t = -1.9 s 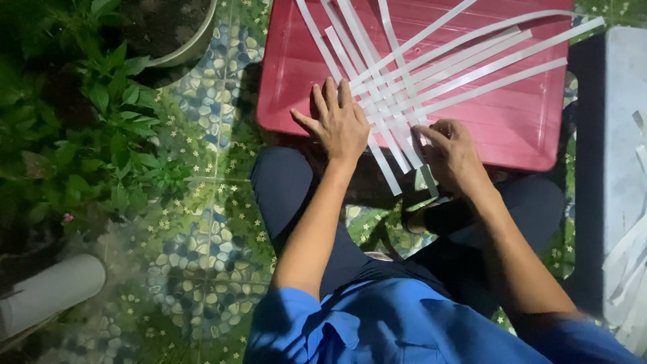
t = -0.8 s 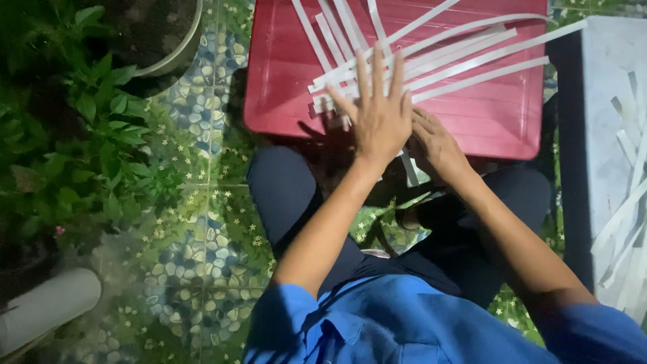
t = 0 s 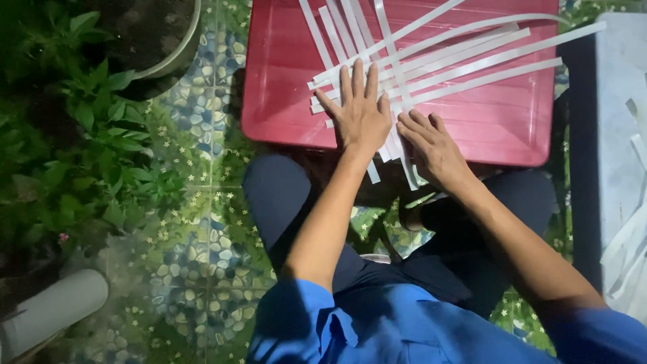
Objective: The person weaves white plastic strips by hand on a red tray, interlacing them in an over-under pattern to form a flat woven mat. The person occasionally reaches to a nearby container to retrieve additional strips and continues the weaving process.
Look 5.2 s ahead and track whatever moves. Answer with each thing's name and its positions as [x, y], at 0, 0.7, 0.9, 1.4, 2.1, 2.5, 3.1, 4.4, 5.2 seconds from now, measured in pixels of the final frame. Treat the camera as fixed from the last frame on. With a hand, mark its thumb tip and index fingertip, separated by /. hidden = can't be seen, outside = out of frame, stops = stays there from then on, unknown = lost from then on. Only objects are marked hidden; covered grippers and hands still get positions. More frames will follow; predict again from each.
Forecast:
woven mat of white plastic strips: [372, 88] [372, 88] [372, 87] [384, 66] [390, 55] [391, 55] [399, 54] [390, 55] [390, 58]
left hand: [386, 94]/[373, 62] [386, 93]/[372, 61] [386, 92]/[373, 60] [396, 74]/[387, 42] [402, 61]/[393, 29] [403, 62]/[396, 30] [406, 65]/[402, 32] [374, 56]/[361, 26] [379, 52]/[367, 31]
right hand: [415, 141]/[399, 125] [413, 169]/[408, 151] [411, 171]/[406, 154] [424, 165]/[412, 136] [401, 147]/[389, 119] [398, 152]/[385, 124] [402, 153]/[389, 132] [394, 151]/[382, 131] [408, 66]/[410, 50]

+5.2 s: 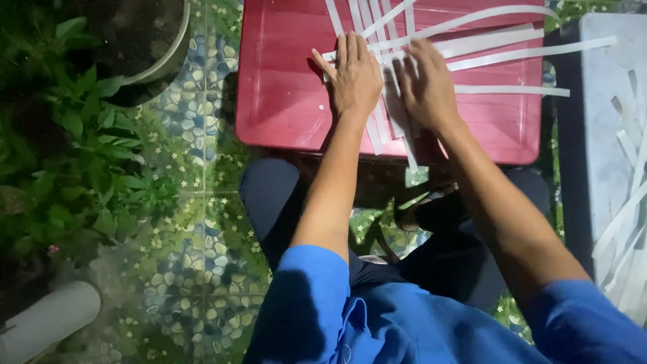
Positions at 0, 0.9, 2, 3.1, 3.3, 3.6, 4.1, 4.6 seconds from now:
left hand: [374, 55]/[361, 34] [371, 57]/[359, 37] [367, 57]/[363, 47] [359, 59]/[365, 54] [359, 60]/[365, 53] [359, 58]/[365, 52] [354, 58]/[364, 48] [364, 56]/[366, 48]
right hand: [403, 69]/[404, 53] [383, 30]/[383, 26] [382, 51]/[383, 33] [385, 38]/[386, 39] [385, 38]/[386, 42] [384, 39]/[387, 43] [385, 39]/[387, 44] [393, 43]/[396, 49]

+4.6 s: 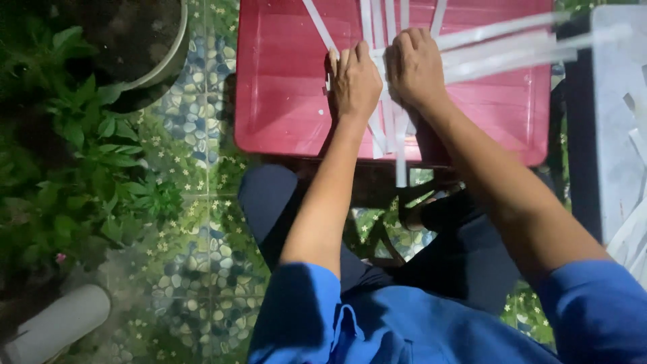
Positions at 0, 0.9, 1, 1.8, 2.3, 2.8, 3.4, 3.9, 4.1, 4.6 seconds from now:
woven mat of white plastic strips: [384, 72] [377, 98] [377, 98] [389, 69] [396, 65] stops
left hand: [365, 62]/[366, 54] [376, 113]/[342, 92] [375, 112]/[343, 92] [350, 69]/[365, 31] [366, 52]/[365, 28] [372, 48]/[363, 33] [372, 47]/[363, 38] stops
right hand: [394, 49]/[397, 55] [345, 76]/[339, 35] [345, 78]/[337, 42] [403, 64]/[408, 37] [412, 65]/[421, 43] [408, 62]/[423, 31] [412, 59]/[426, 36] [458, 75]/[457, 51] [454, 120]/[454, 92] [454, 137]/[456, 54]

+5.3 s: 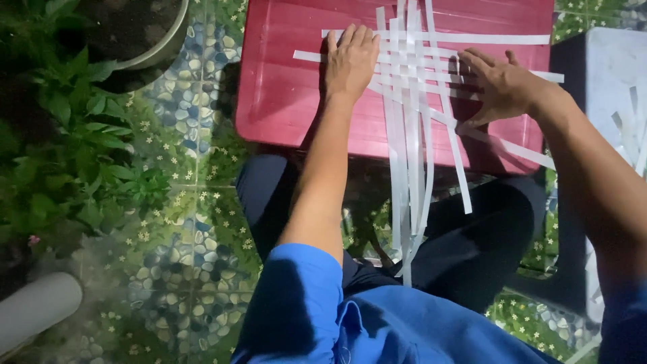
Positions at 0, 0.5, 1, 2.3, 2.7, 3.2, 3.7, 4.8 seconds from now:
left hand: [378, 41]/[371, 33] [381, 47]/[372, 31] [385, 50]/[376, 33] [364, 54]/[378, 28] [363, 54]/[377, 26] [364, 53]/[378, 28] [363, 53]/[377, 26] [369, 53]/[378, 30]
right hand: [463, 132]/[458, 51] [466, 116]/[462, 51] [464, 108]/[463, 47] [457, 107]/[433, 13] [456, 108]/[439, 22] [454, 111]/[434, 26] [452, 107]/[440, 25] [454, 107]/[441, 34]

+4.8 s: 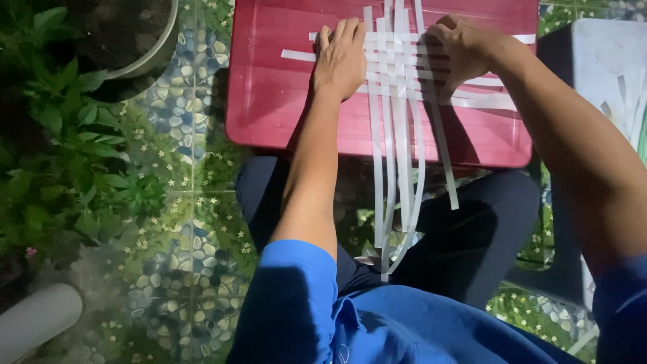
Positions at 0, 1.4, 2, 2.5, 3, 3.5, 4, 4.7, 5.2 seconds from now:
left hand: [357, 53]/[364, 30] [443, 41]/[420, 1] [415, 57]/[420, 30] [414, 58]/[419, 29] [401, 61]/[416, 17] [418, 57]/[418, 25] [409, 54]/[417, 22] [416, 53]/[415, 29] [414, 47]/[385, 14]
right hand: [443, 103]/[427, 31] [436, 98]/[429, 30] [441, 97]/[422, 42] [435, 113]/[427, 34] [424, 110]/[419, 29] [433, 102]/[426, 22] [424, 41]/[423, 26] [428, 42]/[426, 33] [427, 46]/[428, 36]

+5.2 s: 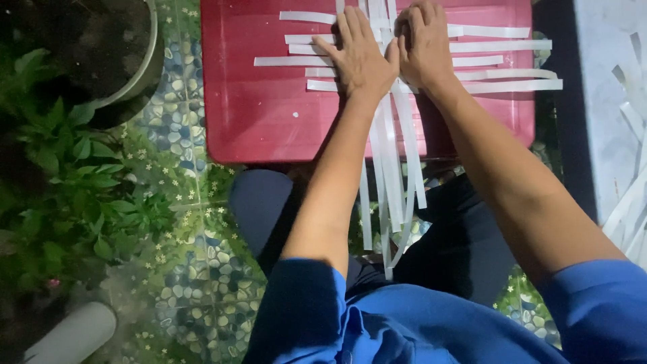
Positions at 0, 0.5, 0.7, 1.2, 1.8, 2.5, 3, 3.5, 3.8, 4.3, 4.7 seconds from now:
left hand: [394, 36]/[357, 6] [395, 31]/[351, 3] [394, 34]/[352, 9] [393, 33]/[347, 4] [390, 29]/[353, 17] [382, 28]/[353, 23] [381, 29]/[352, 18] [377, 27]/[354, 18] [378, 27]/[354, 19] [375, 29]/[352, 19] [372, 30]/[348, 23]
right hand: [406, 35]/[405, 25] [405, 33]/[404, 23] [405, 37]/[403, 23] [404, 35]/[402, 25] [404, 36]/[402, 22] [406, 32]/[402, 25] [391, 36]/[398, 22] [394, 28]/[403, 29] [405, 28]/[405, 26] stops

